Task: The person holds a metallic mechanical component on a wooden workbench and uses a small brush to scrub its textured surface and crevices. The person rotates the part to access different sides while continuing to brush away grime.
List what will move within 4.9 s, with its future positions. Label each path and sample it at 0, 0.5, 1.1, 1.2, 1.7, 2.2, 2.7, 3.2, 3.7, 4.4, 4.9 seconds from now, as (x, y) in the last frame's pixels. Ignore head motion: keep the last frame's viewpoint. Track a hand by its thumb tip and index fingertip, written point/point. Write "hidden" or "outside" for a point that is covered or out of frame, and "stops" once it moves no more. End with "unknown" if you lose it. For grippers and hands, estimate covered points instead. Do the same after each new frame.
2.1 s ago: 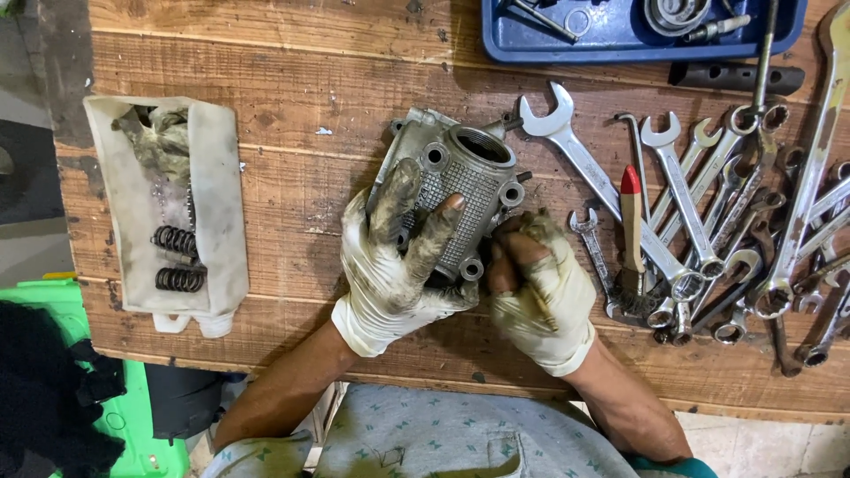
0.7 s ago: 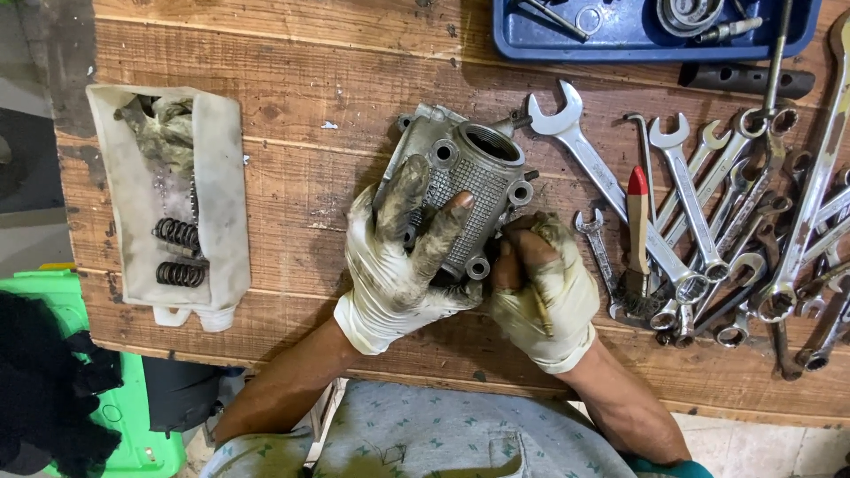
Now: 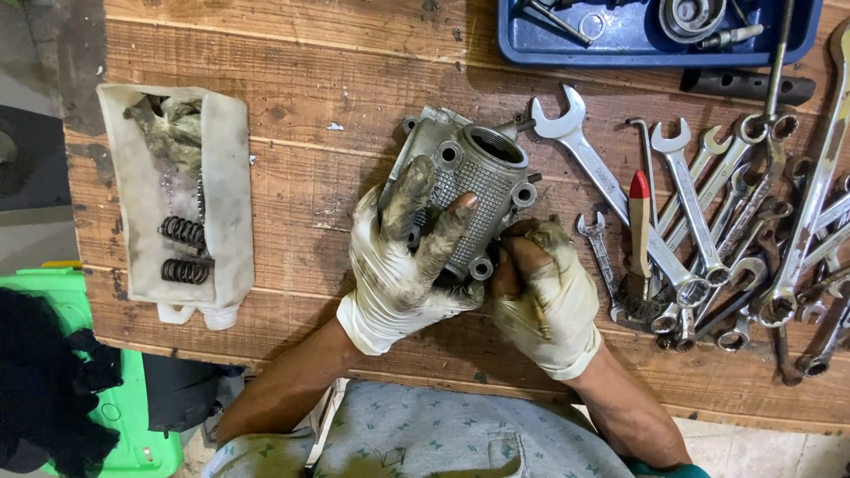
thin brass-colored brush tool: (538, 308) (552, 299) (550, 301) (552, 300) (533, 309) (531, 311) (529, 312) (534, 311) (562, 273) stops
right hand: (510, 249)/(511, 245) (516, 248)/(515, 244) (517, 245)/(513, 246) (517, 243)/(515, 242) (511, 252)/(511, 246) (510, 250)/(510, 241) (510, 253)/(510, 244) (512, 244)/(512, 240) (524, 228)/(524, 229) (514, 225)/(516, 228) (518, 231)/(517, 235)

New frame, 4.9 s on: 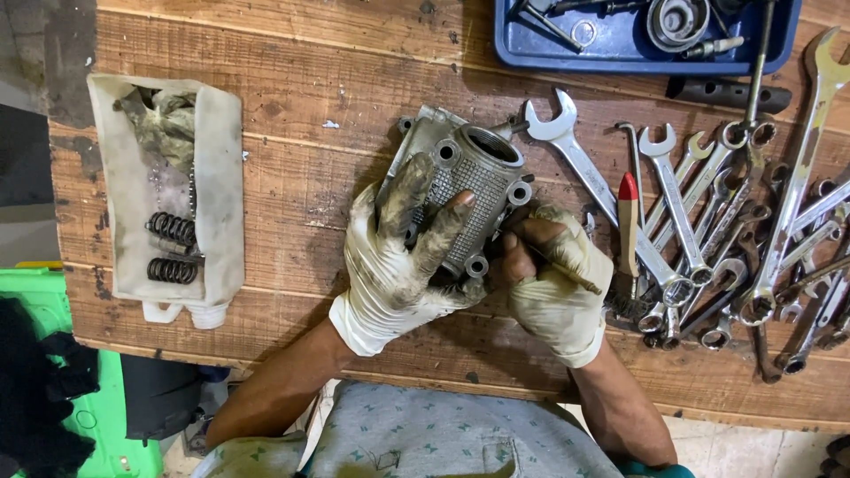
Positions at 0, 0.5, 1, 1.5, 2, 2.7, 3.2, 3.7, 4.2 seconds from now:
thin brass-colored brush tool: (560, 268) (562, 268) (564, 267) (566, 267) (559, 283) (544, 299) (534, 303) stops

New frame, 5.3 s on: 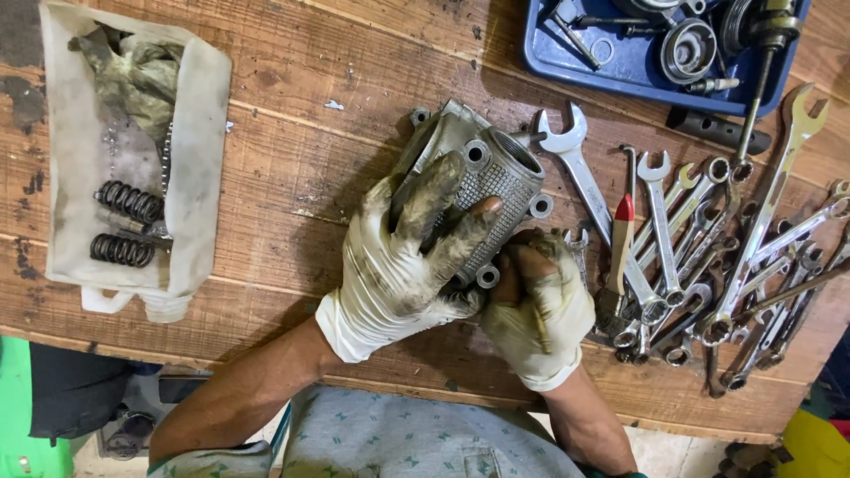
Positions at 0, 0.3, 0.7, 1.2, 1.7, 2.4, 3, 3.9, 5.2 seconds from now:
gray metal cylinder head: (474, 195) (475, 197) (474, 198) (475, 197) (477, 193) (475, 194) (515, 201) (489, 203) (485, 197)
thin brass-colored brush tool: (542, 324) (547, 322) (556, 313) (549, 317) (572, 292) (587, 265) (614, 271) (549, 291) (552, 307)
left hand: (502, 274)/(494, 206) (503, 274)/(495, 206) (503, 278)/(493, 206) (508, 276)/(496, 206) (509, 278)/(496, 201) (498, 263)/(496, 201) (535, 285)/(543, 200) (501, 266)/(489, 209) (507, 251)/(486, 203)
right hand: (516, 255)/(516, 249) (516, 251)/(518, 253) (525, 248)/(524, 251) (517, 253)/(528, 249) (527, 249)/(523, 258) (532, 235)/(532, 239) (566, 226)/(561, 213) (512, 263)/(523, 254) (525, 256)/(525, 248)

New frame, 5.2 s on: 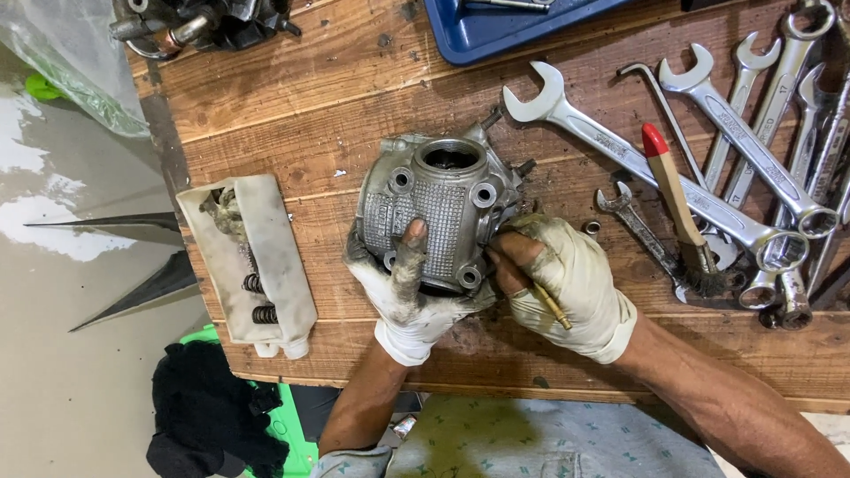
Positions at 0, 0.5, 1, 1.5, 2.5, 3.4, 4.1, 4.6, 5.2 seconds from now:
gray metal cylinder head: (436, 210) (438, 214) (436, 213) (434, 214) (434, 221) (432, 230) stops
thin brass-colored brush tool: (543, 295) (537, 300) (532, 302) (541, 291) (569, 284) (554, 244) (523, 265) (538, 274) (543, 269)
left hand: (494, 246)/(424, 219) (487, 259)/(423, 228) (485, 261)/(420, 228) (490, 258)/(419, 227) (505, 267)/(427, 234) (503, 274)/(411, 241) (487, 262)/(424, 235) stops
right hand: (498, 250)/(492, 242) (509, 257)/(500, 248) (499, 254)/(495, 249) (502, 252)/(497, 249) (520, 241)/(506, 226) (498, 248)/(508, 233) (508, 244)/(476, 246) (507, 242)/(488, 250) (500, 237)/(505, 242)

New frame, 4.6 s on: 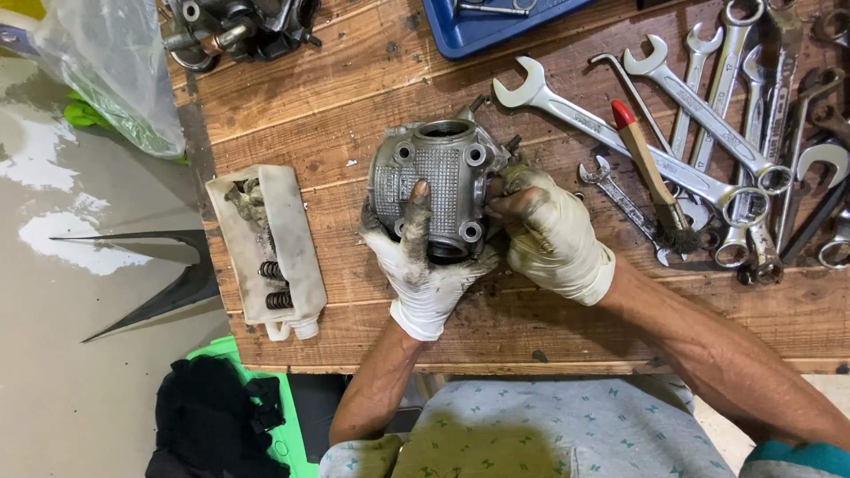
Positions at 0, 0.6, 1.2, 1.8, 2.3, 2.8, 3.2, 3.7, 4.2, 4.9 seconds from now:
thin brass-colored brush tool: (529, 226) (534, 223) (535, 220) (553, 209) (541, 227) (554, 206) (549, 211) (550, 227) (544, 229) (537, 226)
left hand: (485, 226)/(425, 188) (485, 223)/(425, 187) (487, 224)/(428, 189) (493, 222)/(430, 187) (495, 221)/(434, 188) (508, 224)/(438, 190) (502, 221)/(440, 190) (496, 222)/(433, 191) stops
right hand: (500, 199)/(484, 207) (495, 198)/(499, 200) (502, 198)/(505, 200) (500, 196)/(507, 197) (499, 190)/(508, 190) (499, 196)/(507, 199) (497, 200)/(505, 201) (507, 200)/(506, 208) (494, 200)/(501, 202) (508, 193)/(501, 198)

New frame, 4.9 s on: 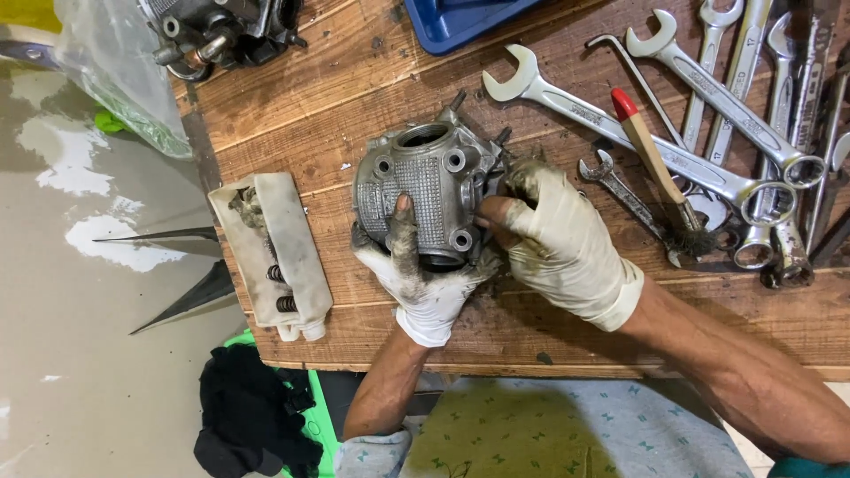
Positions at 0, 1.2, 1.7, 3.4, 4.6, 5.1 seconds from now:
thin brass-colored brush tool: (522, 236) (525, 248) (528, 233) (535, 246) (529, 252) (514, 267)
right hand: (491, 202)/(483, 208) (498, 206)/(477, 214) (521, 197)/(506, 201) (518, 227)/(494, 206) (520, 226)/(484, 212) (503, 254)/(477, 218)

